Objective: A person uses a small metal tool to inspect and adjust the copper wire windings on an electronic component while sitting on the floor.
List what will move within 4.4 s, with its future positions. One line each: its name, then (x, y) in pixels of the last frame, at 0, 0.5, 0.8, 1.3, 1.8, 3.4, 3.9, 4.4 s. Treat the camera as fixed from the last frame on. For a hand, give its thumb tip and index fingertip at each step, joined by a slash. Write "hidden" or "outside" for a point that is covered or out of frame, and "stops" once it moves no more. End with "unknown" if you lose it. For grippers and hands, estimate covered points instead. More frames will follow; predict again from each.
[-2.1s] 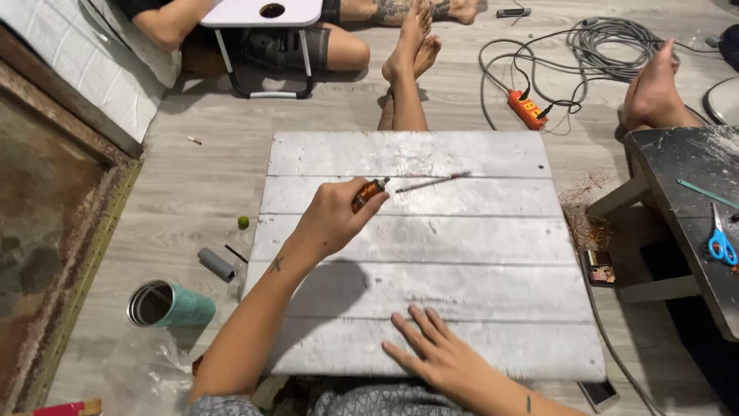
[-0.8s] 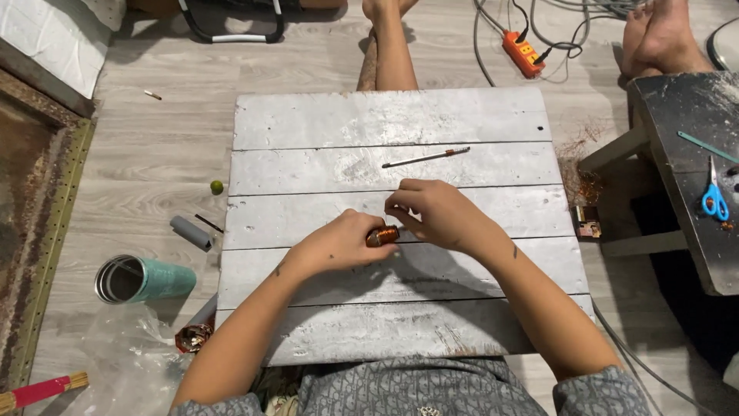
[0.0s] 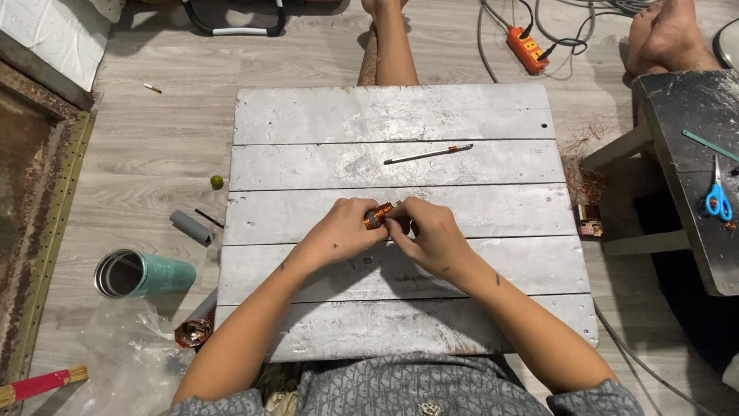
copper-wound motor armature: (375, 216) (371, 208) (367, 200) (349, 196) (312, 186) hidden outside (308, 169)
left hand: (392, 224)/(372, 234) (392, 210)/(373, 230) (387, 195)/(374, 222) (357, 177)/(363, 198) (310, 151)/(326, 172) unknown
right hand: (390, 220)/(391, 219) (392, 220)/(392, 217) (399, 208)/(392, 191) (408, 201)/(407, 157) (443, 175)/(430, 170) (601, 149)/(599, 140) (584, 153)/(588, 145) (427, 190)/(432, 129)

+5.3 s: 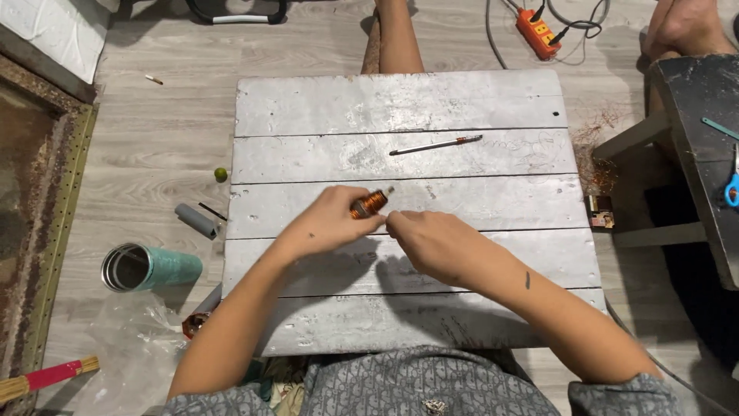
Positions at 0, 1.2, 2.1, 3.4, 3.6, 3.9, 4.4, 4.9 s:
copper-wound motor armature: (367, 205) (365, 198) (358, 192) (371, 218) (370, 220) (369, 209) stops
left hand: (376, 221)/(370, 222) (372, 211)/(359, 217) (367, 203)/(356, 210) (387, 231)/(360, 242) (392, 233)/(363, 243) (381, 223)/(363, 231) (374, 212)/(361, 222) (377, 214)/(364, 220)
right hand: (409, 229)/(394, 226) (397, 219)/(378, 219) (388, 216)/(376, 218) (393, 206)/(387, 205) (387, 207)/(381, 206) (384, 210)/(379, 210) (390, 208)/(382, 206) (378, 208)/(374, 205)

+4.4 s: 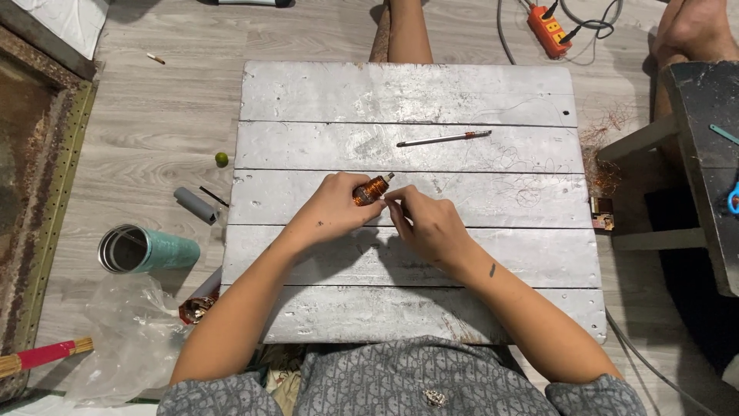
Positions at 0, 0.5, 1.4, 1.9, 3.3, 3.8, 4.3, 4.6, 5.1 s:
copper-wound motor armature: (369, 191) (372, 195) (370, 191) (368, 190) (378, 206) (377, 196) (365, 182) (355, 178) (357, 176)
left hand: (380, 204)/(366, 214) (382, 206)/(369, 212) (380, 204)/(365, 211) (378, 206)/(367, 212) (393, 220)/(371, 231) (395, 210)/(373, 218) (385, 180)/(372, 205) (368, 167)/(366, 187) (369, 160)/(370, 182)
right hand: (396, 200)/(388, 197) (384, 199)/(380, 196) (390, 200)/(382, 196) (390, 204)/(384, 201) (389, 207)/(397, 207) (393, 200)/(390, 202) (392, 203)/(391, 200) (404, 189)/(399, 192) (412, 178)/(414, 177)

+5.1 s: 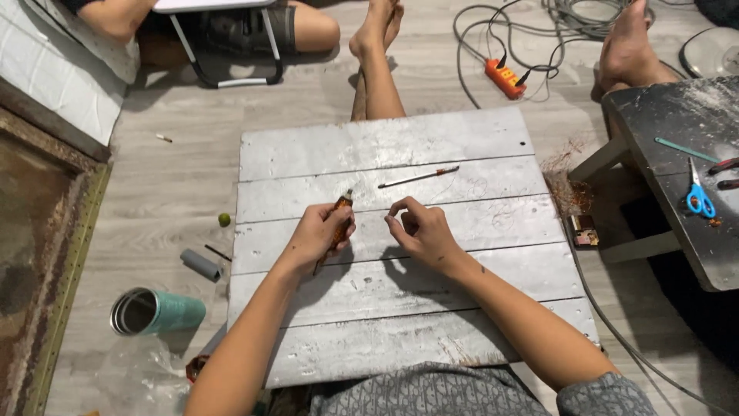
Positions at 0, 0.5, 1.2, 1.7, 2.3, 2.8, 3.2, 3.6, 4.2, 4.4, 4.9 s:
copper-wound motor armature: (339, 221) (342, 224) (359, 270) (368, 250) (343, 230) (359, 252) (364, 241) (348, 235) (363, 240) (355, 232) (348, 225)
left hand: (349, 206)/(351, 224) (353, 210)/(354, 229) (383, 266)/(371, 282) (392, 259)/(374, 272) (353, 214)/(357, 231) (374, 252)/(364, 266) (380, 249)/(370, 263) (365, 242)/(353, 258) (376, 253)/(369, 263) (366, 243)/(360, 253) (364, 227)/(356, 240)
right hand: (388, 217)/(390, 216) (389, 225)/(389, 222) (384, 242)/(384, 241) (382, 245)/(390, 244) (374, 232)/(370, 224) (384, 227)/(380, 230) (379, 237)/(383, 238) (377, 238)/(375, 239) (379, 244)/(382, 245) (377, 237)/(375, 236) (374, 232)/(370, 231)

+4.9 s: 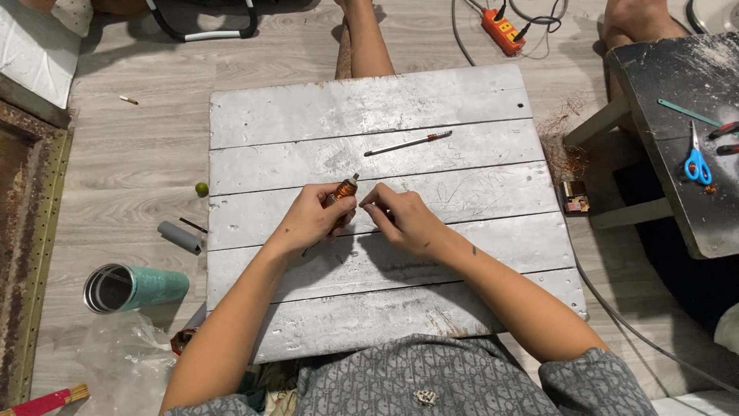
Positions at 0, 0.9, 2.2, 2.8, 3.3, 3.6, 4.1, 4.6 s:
copper-wound motor armature: (341, 198) (366, 228) (352, 229) (361, 262) (345, 210) (349, 231) (354, 217) (348, 221)
left hand: (358, 200)/(350, 214) (388, 231)/(373, 250) (377, 207)/(356, 249) (383, 259)/(371, 281) (353, 212)/(354, 227) (365, 227)/(356, 247) (377, 229)/(356, 250) (368, 210)/(357, 239)
right hand: (369, 205)/(365, 204) (393, 203)/(374, 202) (377, 220)/(377, 221) (387, 223)/(398, 220) (384, 231)/(372, 221) (382, 215)/(379, 225) (380, 219)/(382, 224) (392, 214)/(376, 217)

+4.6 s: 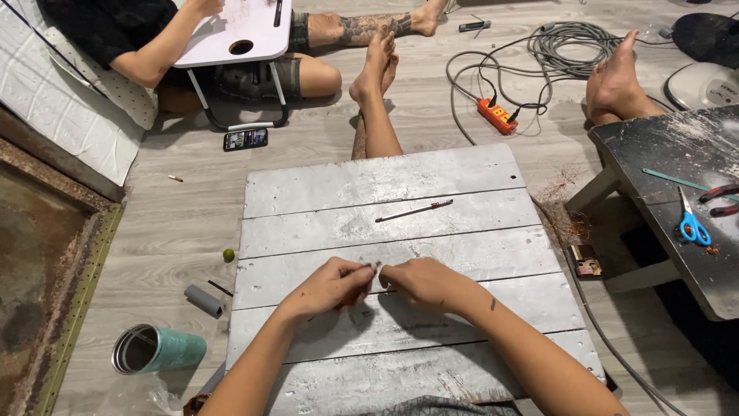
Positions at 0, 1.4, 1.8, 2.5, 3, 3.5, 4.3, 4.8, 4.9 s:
copper-wound motor armature: (358, 281) (358, 279) (350, 271) (333, 279) (347, 275) (344, 289) (351, 277) (355, 285) (350, 280)
thin metal rod tool: (413, 211) (413, 211) (413, 211) (413, 211) (413, 211) (413, 211) (413, 211) (410, 230) (408, 234)
left hand: (376, 271)/(366, 298) (376, 288)/(356, 305) (365, 266)/(356, 290) (344, 253)/(344, 279) (359, 263)/(350, 290) (359, 269)/(350, 297) (368, 290)/(354, 297) (373, 304)/(349, 310) (369, 297)/(347, 305)
right hand: (399, 274)/(384, 278) (386, 284)/(386, 290) (383, 279)/(382, 284) (393, 260)/(377, 229) (386, 274)/(385, 230) (373, 283)/(384, 302) (382, 285)/(385, 293) (379, 284)/(383, 287) (376, 285)/(376, 286)

